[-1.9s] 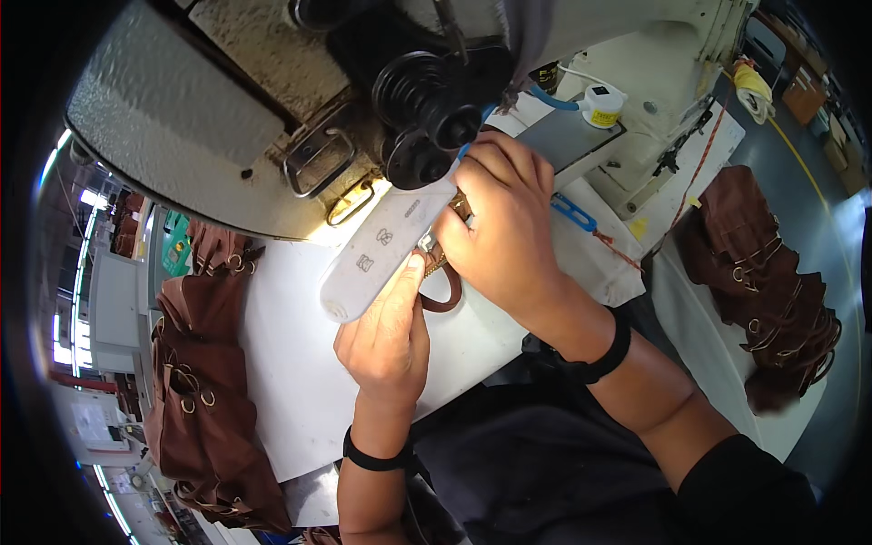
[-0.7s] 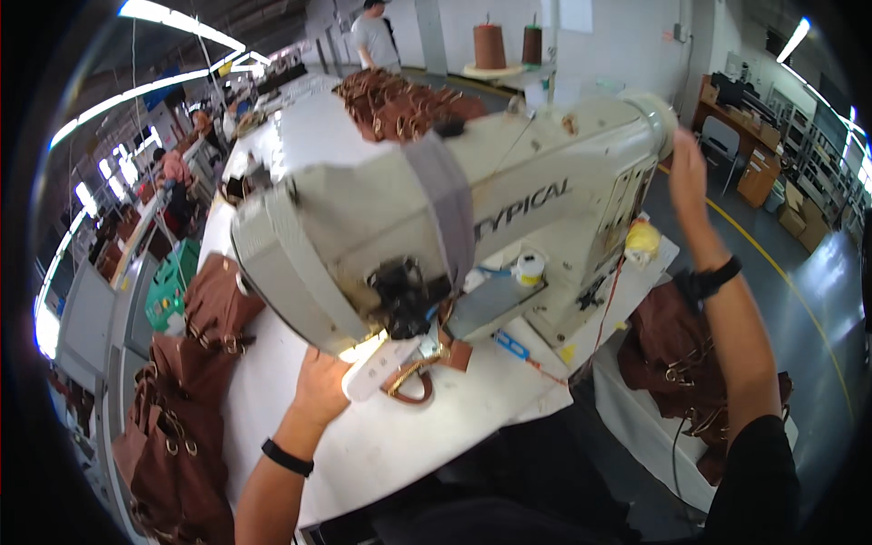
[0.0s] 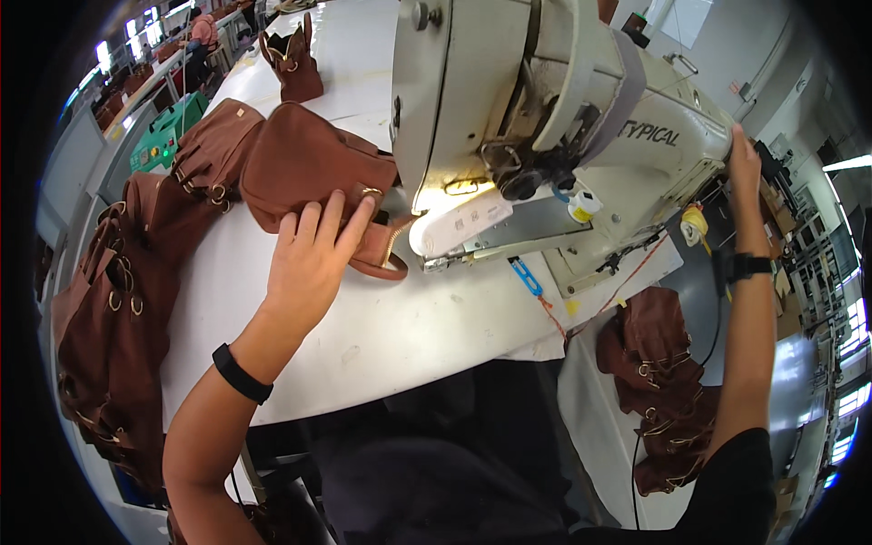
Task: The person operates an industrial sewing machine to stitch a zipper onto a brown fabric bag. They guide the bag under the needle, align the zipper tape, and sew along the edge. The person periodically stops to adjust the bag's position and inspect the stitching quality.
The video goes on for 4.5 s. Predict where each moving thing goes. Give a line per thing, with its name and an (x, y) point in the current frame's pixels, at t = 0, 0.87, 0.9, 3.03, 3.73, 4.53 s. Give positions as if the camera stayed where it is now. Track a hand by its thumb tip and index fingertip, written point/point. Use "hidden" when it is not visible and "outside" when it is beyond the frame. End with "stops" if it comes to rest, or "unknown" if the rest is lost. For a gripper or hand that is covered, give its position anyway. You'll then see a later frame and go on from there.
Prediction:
brown zippered handbag: (320, 177) (261, 268) (264, 267) (262, 280) (191, 239) (208, 308)
blue thread snips: (525, 275) (525, 275) (525, 275) (385, 297) (503, 289) (504, 294)
left hand: (331, 244)/(363, 198) (297, 327)/(316, 289) (300, 325)/(321, 289) (308, 341)/(324, 311) (175, 272)/(149, 219) (183, 423)/(153, 401)
right hand: (732, 121)/(724, 128) (663, 274)/(652, 269) (626, 284)/(619, 276) (373, 301)/(375, 313) (492, 291)/(500, 285) (497, 294)/(503, 287)

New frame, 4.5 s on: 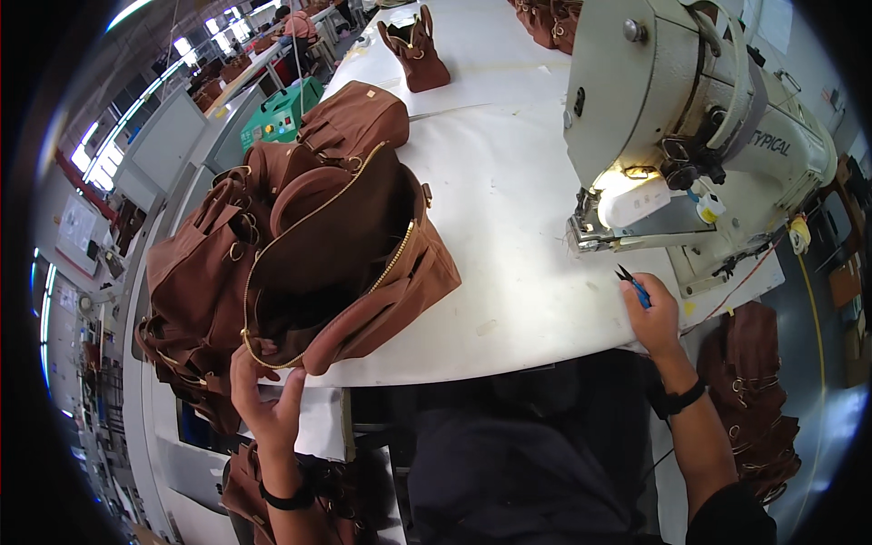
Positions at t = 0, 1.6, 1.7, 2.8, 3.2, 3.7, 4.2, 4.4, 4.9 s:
brown zippered handbag: (347, 266) (360, 264) (359, 263) (413, 315) (426, 323) (427, 327) (427, 330) (424, 332) (409, 319)
blue thread snips: (635, 286) (643, 284) (645, 284) (648, 274) stops
left hand: (295, 372)/(265, 347) (238, 266)/(255, 266) (235, 269)/(252, 267) (408, 445)/(407, 440) (395, 452)/(387, 449) (395, 455)/(386, 462) (393, 457)/(386, 464) (389, 458)/(382, 464) (398, 425)/(364, 378)
right hand: (626, 286)/(632, 281) (633, 280)/(636, 278) (633, 281)/(637, 278) (535, 291)/(522, 282) (522, 276)/(505, 284) (528, 281)/(510, 296) (531, 284)/(518, 298) (529, 284)/(518, 296) (511, 279)/(494, 280)

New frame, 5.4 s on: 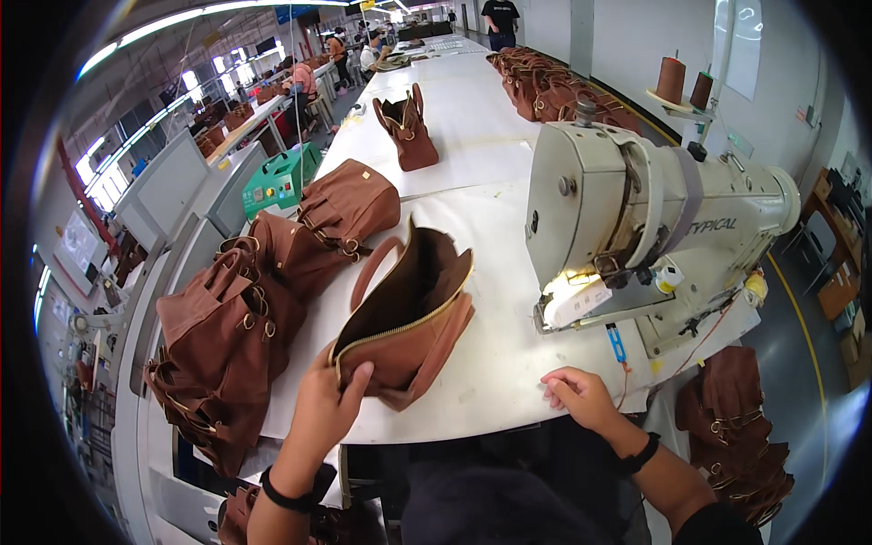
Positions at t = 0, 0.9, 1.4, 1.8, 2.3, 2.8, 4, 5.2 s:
brown zippered handbag: (406, 324) (462, 138) stops
brown zippered handbag: (347, 204) (347, 204) (353, 193) (346, 159) (398, 324) (390, 326) (415, 333) (432, 340)
left hand: (371, 364)/(366, 362) (441, 181)/(420, 158) (386, 176)/(386, 176) (268, 166)/(274, 164) (312, 347)/(308, 337) (323, 316)/(320, 301) (462, 378)/(478, 367) (437, 346)/(474, 353)
right hand: (550, 386)/(542, 384) (566, 409)/(560, 407) (560, 398)/(555, 397) (555, 389)/(550, 387) (553, 388)/(547, 385) (523, 369)/(516, 358) (471, 336)/(467, 346) (502, 388)/(482, 385)

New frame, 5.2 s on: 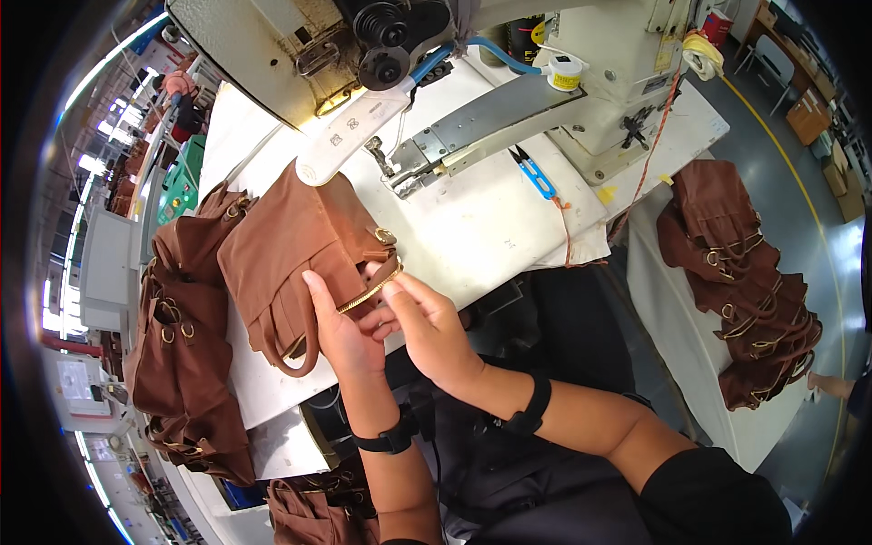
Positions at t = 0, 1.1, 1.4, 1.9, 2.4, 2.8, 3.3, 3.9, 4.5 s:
brown zippered handbag: (302, 266) (295, 257) (293, 238) (334, 189) (314, 186) (310, 202) (316, 205) (318, 191) (329, 188)
left hand: (302, 271)/(353, 258) (291, 255)/(332, 265) (268, 165)/(305, 194) (303, 116)/(325, 108) (323, 126)/(340, 109) (325, 155)/(336, 136) (345, 175)/(358, 152) (376, 164)/(389, 142) (381, 167)/(404, 148)
right hand: (387, 288)/(370, 292) (392, 264)/(395, 266) (442, 241)/(440, 220) (415, 141)/(411, 118) (402, 154)/(413, 118) (427, 188)/(417, 138) (456, 178)/(437, 148) (415, 137)/(402, 122) (433, 143)/(408, 128)

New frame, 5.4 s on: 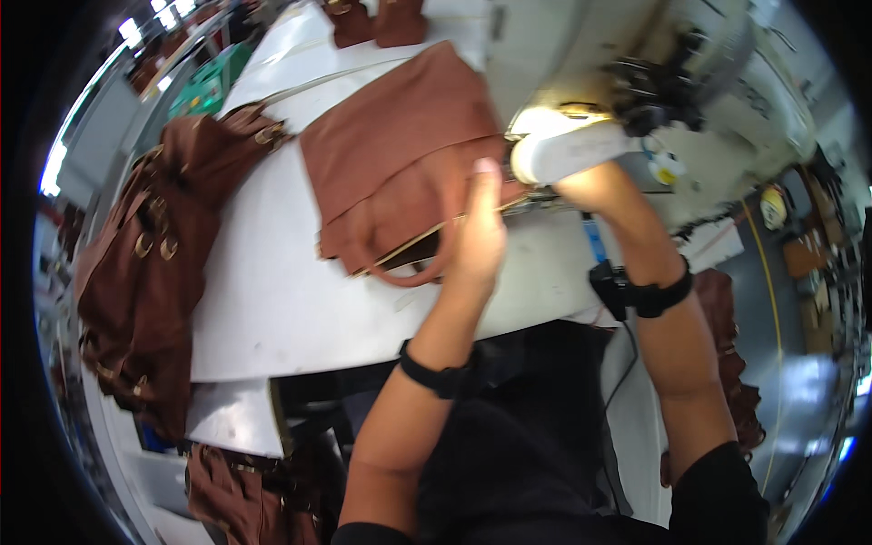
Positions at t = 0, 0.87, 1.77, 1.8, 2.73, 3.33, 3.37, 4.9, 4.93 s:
brown zippered handbag: (406, 166) (407, 186) (413, 200) (411, 200) (414, 194) (438, 193) (437, 192) (415, 173) (421, 174)
left hand: (484, 167)/(492, 153) (450, 187)/(447, 160) (498, 213)/(478, 222) (499, 212)/(480, 222) (498, 209)/(488, 221) (444, 181)/(436, 176) (446, 178)/(438, 168) (459, 234)/(499, 202) (458, 234)/(499, 201)
right hand: (514, 151)/(508, 139) (516, 165)/(528, 152) (510, 165)/(522, 139) (512, 164)/(524, 138) (513, 165)/(527, 133) (515, 166)/(529, 136) (515, 166)/(529, 136) (815, 104)/(812, 98) (812, 100)/(806, 95)

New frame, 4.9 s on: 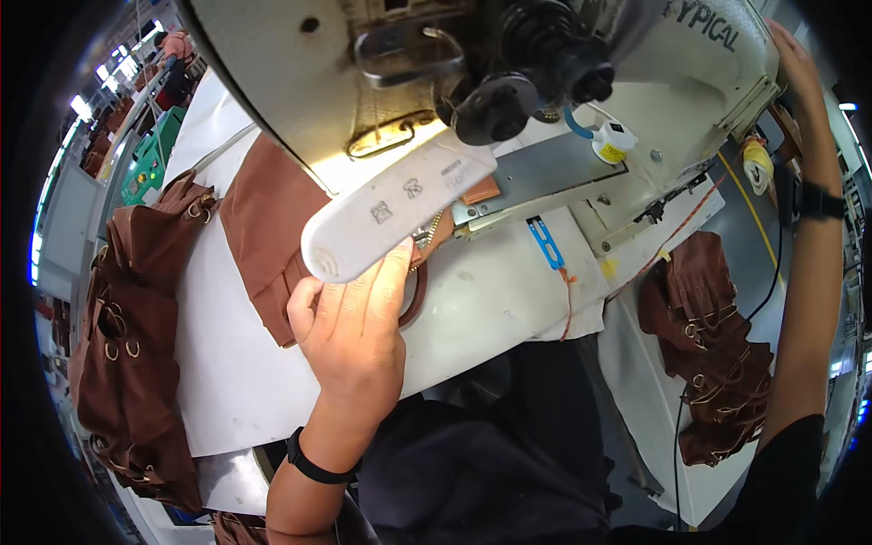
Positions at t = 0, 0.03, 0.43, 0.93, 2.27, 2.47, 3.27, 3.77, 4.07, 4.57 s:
brown zippered handbag: (300, 238) (306, 237) (301, 242) (306, 242) (338, 225) (315, 251) (301, 223) (328, 246) (319, 236) (316, 249)
sewing machine handwheel: (767, 57) (772, 60) (764, 63) (763, 63) (774, 74) (777, 77) (777, 77) hidden hidden hidden
left hand: (368, 290)/(400, 244) (368, 290)/(400, 243) (370, 279)/(391, 237) (361, 281)/(391, 237) (350, 285)/(370, 239) (351, 281)/(375, 238) (366, 279)/(393, 239) (358, 273)/(392, 226) (352, 276)/(380, 228) (360, 289)/(392, 242)
right hand: (774, 27)/(768, 22) (769, 24)/(760, 20) (767, 35)/(759, 30) (770, 44)/(763, 38) (777, 49)/(762, 39) (804, 164)/(785, 146) (468, 279)/(486, 244) outside (425, 281)/(393, 277) (432, 242)/(420, 252)

